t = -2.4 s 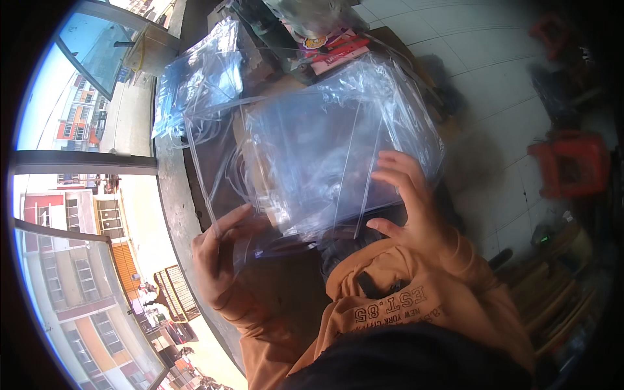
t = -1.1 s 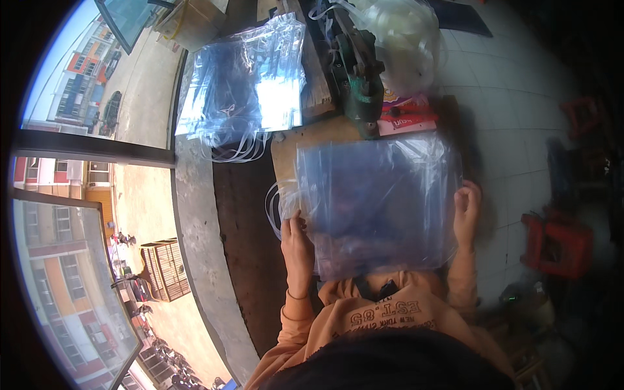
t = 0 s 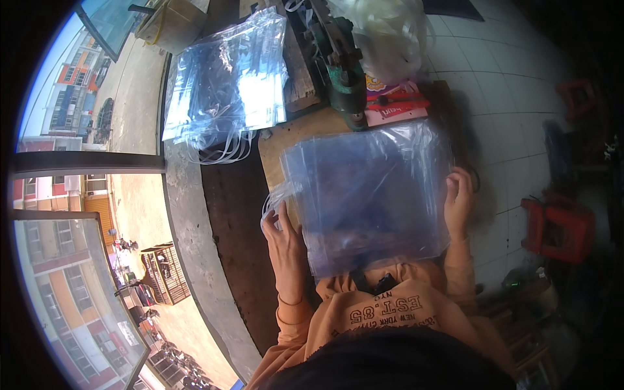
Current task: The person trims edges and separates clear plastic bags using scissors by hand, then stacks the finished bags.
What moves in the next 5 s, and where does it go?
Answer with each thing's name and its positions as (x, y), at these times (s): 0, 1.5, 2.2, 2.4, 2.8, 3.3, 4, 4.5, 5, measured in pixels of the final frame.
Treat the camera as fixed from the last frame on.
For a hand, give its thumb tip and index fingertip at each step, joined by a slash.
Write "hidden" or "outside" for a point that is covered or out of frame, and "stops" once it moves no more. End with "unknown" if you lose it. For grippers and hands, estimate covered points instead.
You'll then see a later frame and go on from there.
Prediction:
stack of clear bluish plastic bags: (371, 198) (367, 199) (357, 145) (348, 164) (348, 156) (349, 160) (351, 153) stops
left hand: (296, 228)/(284, 206) (299, 213)/(284, 204) (291, 190)/(274, 168) (273, 207)/(264, 187) (275, 193)/(255, 172) (273, 186)/(263, 175) (265, 182)/(258, 166) stops
right hand: (450, 178)/(452, 176) (434, 195)/(448, 158) (446, 181)/(456, 138) (447, 185)/(465, 139) (468, 187)/(473, 110) (455, 195)/(519, 172) (449, 207)/(478, 216) (436, 216)/(463, 221) (430, 239)/(469, 226)

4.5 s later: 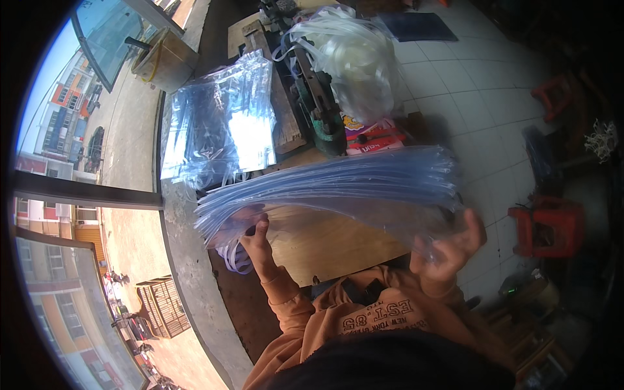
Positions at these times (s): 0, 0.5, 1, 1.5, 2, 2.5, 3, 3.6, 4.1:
right hand: (414, 239)/(439, 241) (410, 259)/(444, 244) (418, 268)/(450, 201) (417, 263)/(446, 220) (418, 261)/(441, 227) (416, 262)/(457, 196) (416, 257)/(454, 215) (423, 261)/(450, 212) (423, 257)/(452, 175)

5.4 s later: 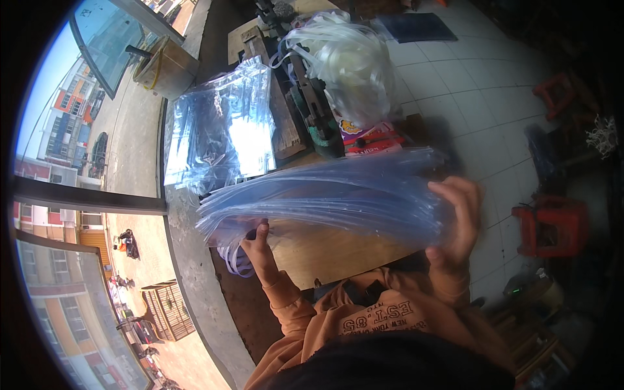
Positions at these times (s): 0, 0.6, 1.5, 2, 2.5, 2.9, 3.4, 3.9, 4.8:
stack of clear bluish plastic bags: (331, 198) (329, 199) (353, 226) (333, 226) (285, 145) (195, 225) (288, 29) (422, 58) (508, 277)
left hand: (263, 221)/(257, 213) (265, 222)/(254, 214) (290, 226)/(290, 225) (262, 264)/(255, 247) (261, 235)/(272, 210) (211, 245)/(155, 226) (282, 133)/(271, 112) (381, 156)/(371, 143) unknown
right hand: (419, 252)/(435, 189) (427, 249)/(436, 182) (403, 216)/(403, 197) (428, 234)/(422, 198) (356, 136)/(237, 14) unknown

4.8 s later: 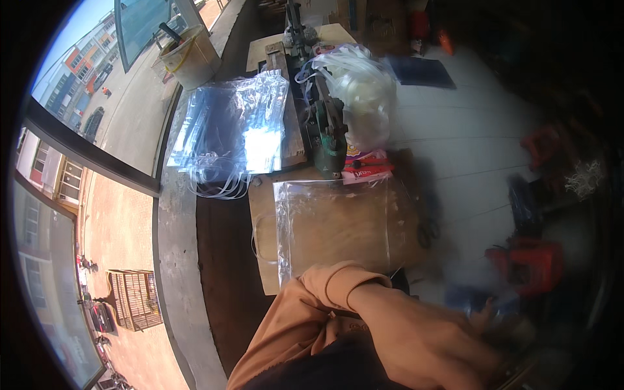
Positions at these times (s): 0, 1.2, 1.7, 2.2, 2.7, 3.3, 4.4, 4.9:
stack of clear bluish plastic bags: (478, 307) (422, 196) hidden hidden hidden hidden hidden hidden
clear plastic bag with handles: (336, 229) (336, 229) (336, 229) (337, 230) (324, 237) (326, 241) (333, 237) (333, 237)
left hand: outside (363, 249)/(367, 234) (365, 246)/(369, 231) (271, 200)/(266, 181) (304, 220)/(297, 198) (319, 233)/(309, 206) (266, 158)/(251, 144) (231, 145)/(231, 145)
right hand: (495, 280)/(489, 278) (438, 216)/(437, 218) (422, 262)/(423, 262) (457, 223)/(461, 217) (332, 238)/(341, 207) unknown

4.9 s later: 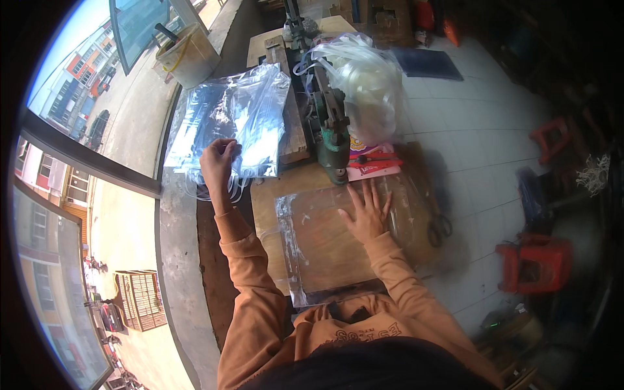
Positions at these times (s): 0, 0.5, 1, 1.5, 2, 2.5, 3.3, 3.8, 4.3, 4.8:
clear plastic bag with handles: (236, 122) (245, 124) (240, 119) (242, 122) (116, 183) (329, 224) (338, 229) (339, 231) (346, 223) (355, 231)
left hand: (233, 142)/(233, 142) (223, 127)/(231, 145) (276, 158)/(257, 139) (253, 142)/(241, 149) (81, 245)/(86, 231) (364, 231)/(354, 254) (364, 278)/(360, 280) (389, 294)/(387, 291) (370, 252)/(362, 253) (337, 217)/(332, 225)

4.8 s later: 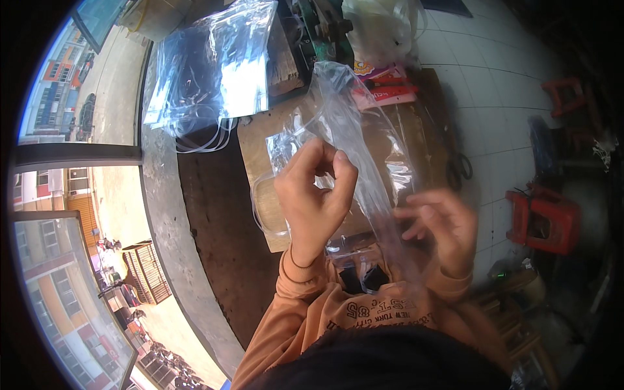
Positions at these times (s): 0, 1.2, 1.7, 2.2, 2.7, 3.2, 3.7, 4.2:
clear plastic bag with handles: (366, 175) (332, 207) (338, 210) (346, 207) (187, 173) (308, 199) (311, 206) (313, 206)
black-handled scissors: (455, 159) (455, 159) (455, 159) (455, 159) (455, 159) (457, 160) (445, 219) (423, 241)
left hand: (340, 157)/(333, 168) (260, 119)/(242, 127) (257, 122)/(246, 127) (237, 156)/(233, 141) (156, 304)/(150, 301) (391, 217)/(391, 216) (362, 205)/(368, 196) (367, 203)/(375, 193)
right hand: (424, 205)/(409, 201) (428, 237)/(425, 229) (434, 239)/(425, 226) (450, 226)/(438, 218) (455, 171)/(461, 149) (459, 173)/(462, 152) (447, 241)/(448, 216) (414, 263)/(420, 242)

